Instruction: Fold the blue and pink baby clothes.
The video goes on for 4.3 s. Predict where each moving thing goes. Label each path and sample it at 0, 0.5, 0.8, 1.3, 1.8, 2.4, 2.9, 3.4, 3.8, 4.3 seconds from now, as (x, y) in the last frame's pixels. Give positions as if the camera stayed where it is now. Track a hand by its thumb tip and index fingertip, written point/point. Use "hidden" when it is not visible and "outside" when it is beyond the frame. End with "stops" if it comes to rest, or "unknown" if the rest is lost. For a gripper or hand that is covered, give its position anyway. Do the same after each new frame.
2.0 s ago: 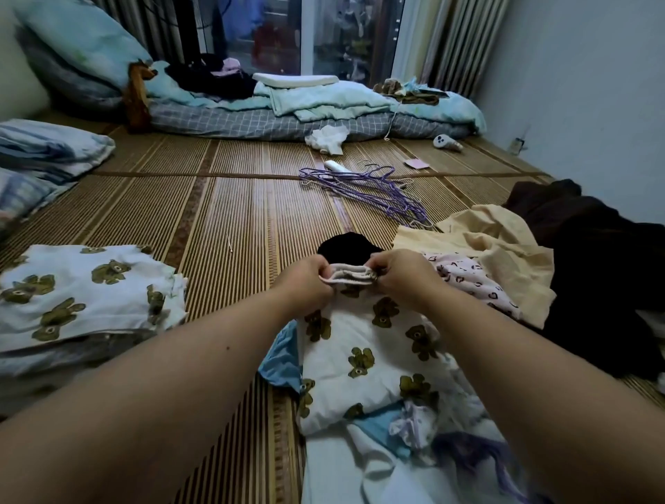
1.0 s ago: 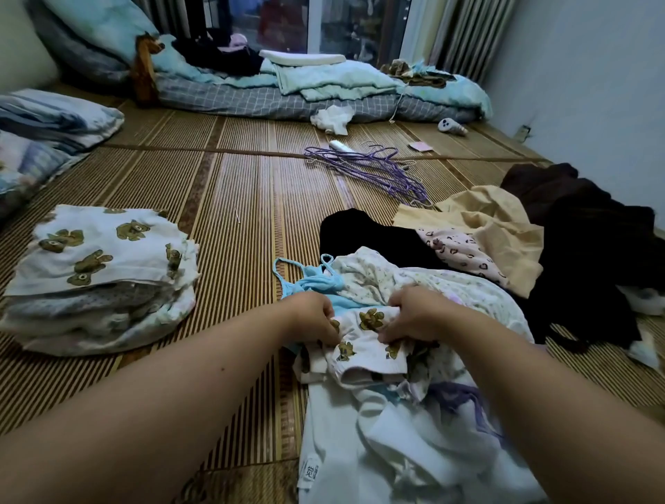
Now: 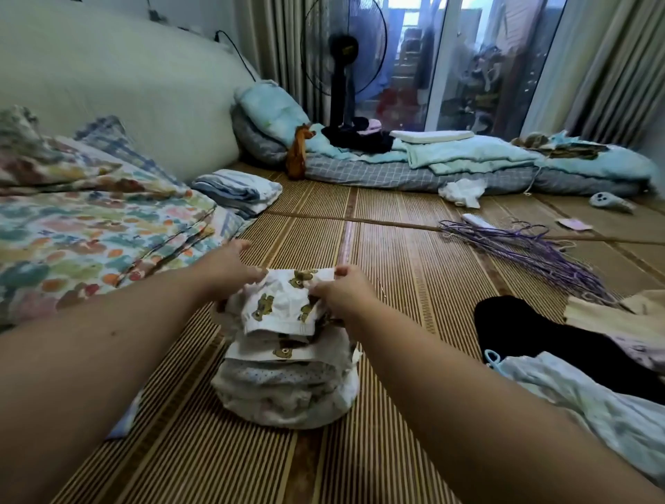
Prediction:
white bear-print baby shorts: (283, 299) (313, 314) stops
floral baby dress with purple trim: (587, 405) (587, 405) (587, 405) outside outside outside outside outside outside (612, 403)
light blue baby camisole: (494, 362) (494, 362) (494, 362) (551, 453) (636, 400) outside hidden hidden hidden hidden
black garment: (556, 343) (556, 343) (556, 343) (556, 343) outside outside hidden hidden hidden hidden
beige adult garment: (623, 317) (623, 317) (623, 317) (623, 317) outside hidden hidden hidden hidden hidden
left hand: (263, 270)/(251, 240) (318, 295)/(309, 260) (498, 396)/(494, 345) outside outside outside outside outside outside (472, 210)/(472, 222)
right hand: (306, 285)/(325, 275) (365, 287)/(383, 264) (600, 432)/(604, 381) outside outside outside outside outside outside outside

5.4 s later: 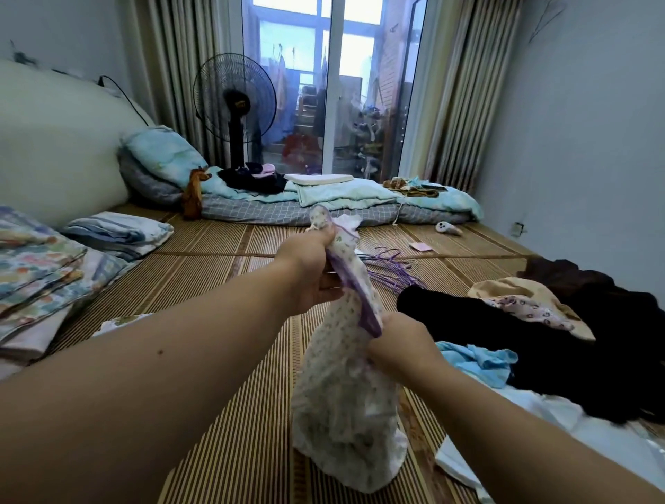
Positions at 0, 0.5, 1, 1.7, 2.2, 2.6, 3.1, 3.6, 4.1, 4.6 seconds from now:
floral baby dress with purple trim: (345, 369) (349, 368) (336, 339) (338, 330) (349, 334) (346, 324) (293, 345) (322, 392) (315, 381) (328, 423)
left hand: (332, 228)/(349, 253) (303, 216)/(303, 238) (277, 258)/(284, 243) (290, 196)/(284, 199) (357, 152)/(377, 162) (343, 196)/(350, 194) (289, 194)/(285, 198) (309, 307)/(309, 310) (327, 294)/(329, 293) (327, 402)/(331, 399)
right hand: (366, 340)/(373, 342) (390, 294)/(387, 282) (400, 226)/(405, 246) (403, 183)/(401, 185) (356, 196)/(347, 185) (348, 199)/(349, 172) (331, 394)/(307, 390) (361, 414)/(365, 393) (313, 376)/(318, 355) (347, 388)/(350, 370)

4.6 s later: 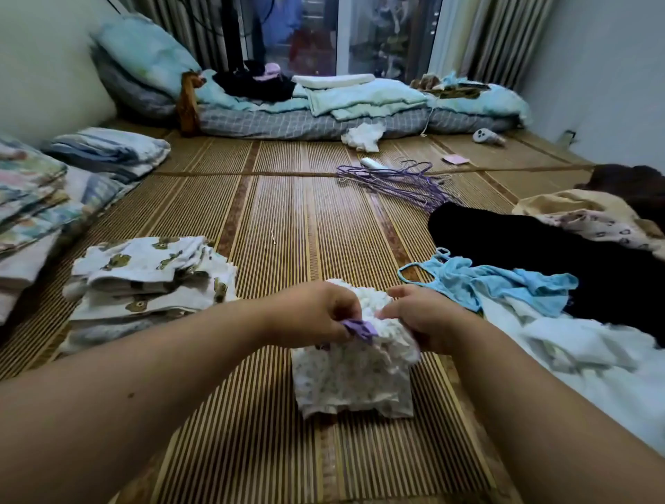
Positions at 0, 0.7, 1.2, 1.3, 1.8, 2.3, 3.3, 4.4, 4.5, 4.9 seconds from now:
floral baby dress with purple trim: (355, 358) (348, 349) (349, 315) (332, 294) (90, 240) (127, 272) (154, 266) stops
light blue baby camisole: (494, 285) (494, 285) (494, 285) (494, 285) (494, 285) (494, 285) (494, 285) (478, 252) (457, 268) (409, 304)
left hand: (354, 336)/(359, 333) (326, 341)/(291, 319) (317, 288)/(325, 254) (304, 266)/(310, 229) (92, 203)/(122, 178) (160, 254)/(151, 242) (404, 319)/(396, 263) (468, 284)/(451, 235) (460, 245)/(463, 239) (319, 150)/(327, 182)
right hand: (375, 318)/(378, 298) (350, 322)/(369, 324) (360, 273)/(356, 257) (344, 253)/(342, 238) (166, 206)/(175, 210) (159, 251)/(175, 246) (455, 305)/(468, 283) (498, 185)/(491, 203) (487, 160)/(472, 181) (409, 184)/(402, 199)

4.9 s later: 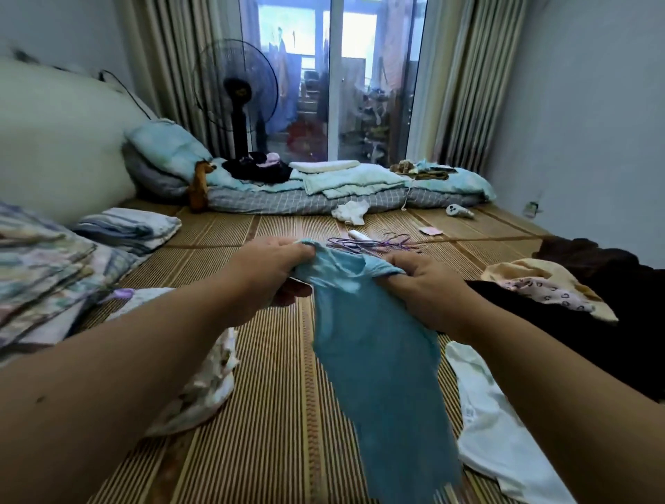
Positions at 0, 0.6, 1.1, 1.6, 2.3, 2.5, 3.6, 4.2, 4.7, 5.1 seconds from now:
light blue baby camisole: (379, 358) (341, 357) (369, 332) (320, 287) (373, 437) (374, 469) (348, 416) (346, 397) (344, 414) (345, 417)
left hand: (309, 247)/(314, 268) (300, 246)/(293, 253) (290, 214)/(306, 208) (299, 158)/(313, 145) (313, 376)/(336, 385) (326, 398)/(340, 404) (317, 432)/(315, 431) (315, 426)/(325, 414) (330, 376)/(325, 387) (320, 413)/(292, 388)
right hand: (371, 269)/(366, 280) (394, 236)/(391, 246) (404, 218)/(394, 215) (384, 172)/(374, 153) (420, 378)/(398, 369) (405, 387)/(394, 381) (376, 394)/(370, 371) (356, 437)/(347, 417) (374, 376)/(369, 390) (364, 417)/(382, 423)

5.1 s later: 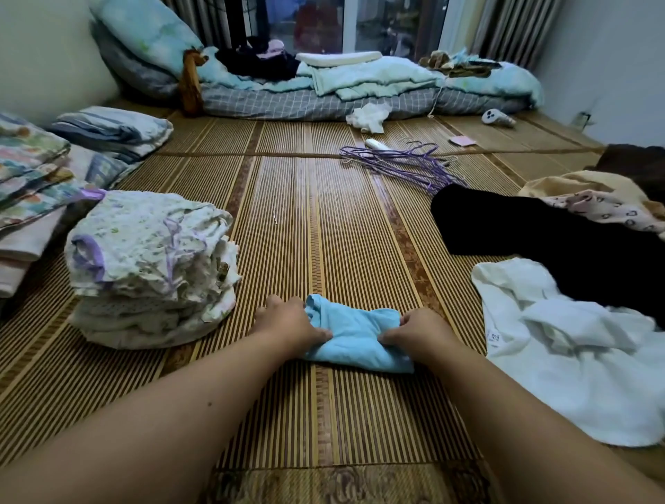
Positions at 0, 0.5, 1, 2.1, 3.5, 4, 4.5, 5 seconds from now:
light blue baby camisole: (355, 336) (320, 241) outside outside stops
pink leopard-print baby shorts: (605, 208) (605, 208) (605, 208) (605, 208) (588, 205) (624, 141) (400, 191) (325, 243)
left hand: (330, 332)/(299, 305) (324, 258)/(354, 276) (162, 209)/(165, 192) (363, 300)/(364, 248) (405, 322)/(428, 283) (468, 270)/(461, 208) (343, 159)/(349, 178) (329, 140)/(348, 163)
right hand: (378, 337)/(397, 344) (362, 228)/(348, 222) (233, 200)/(242, 179) (392, 272)/(400, 233) (597, 226)/(606, 216) (642, 111)/(603, 102) (491, 84)/(484, 64) (292, 217)/(322, 168)

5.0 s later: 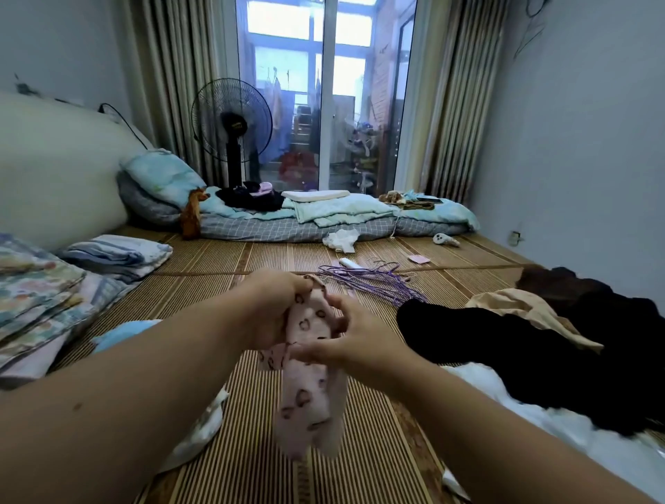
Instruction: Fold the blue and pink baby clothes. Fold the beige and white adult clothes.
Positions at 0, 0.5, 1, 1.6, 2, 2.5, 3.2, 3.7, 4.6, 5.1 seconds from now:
pink leopard-print baby shorts: (310, 369) (346, 390) (316, 391) (320, 381) (333, 375) (306, 419) (313, 390) (323, 394) (315, 370) (311, 437)
left hand: (311, 292)/(324, 306) (327, 364)/(338, 356) (325, 306)/(326, 321) (245, 291)/(244, 297) (283, 290)/(276, 296) (259, 297)/(274, 315) (298, 292)/(292, 295) (340, 283)/(330, 264) (303, 366)/(297, 361) (307, 400)/(304, 393)
right hand: (288, 352)/(307, 312) (343, 294)/(336, 279) (334, 318)/(346, 328) (394, 284)/(390, 294) (391, 271)/(366, 248) (356, 342)/(355, 330) (348, 289)/(355, 286) (334, 298)/(328, 277) (349, 376)/(344, 371) (344, 401)/(341, 397)

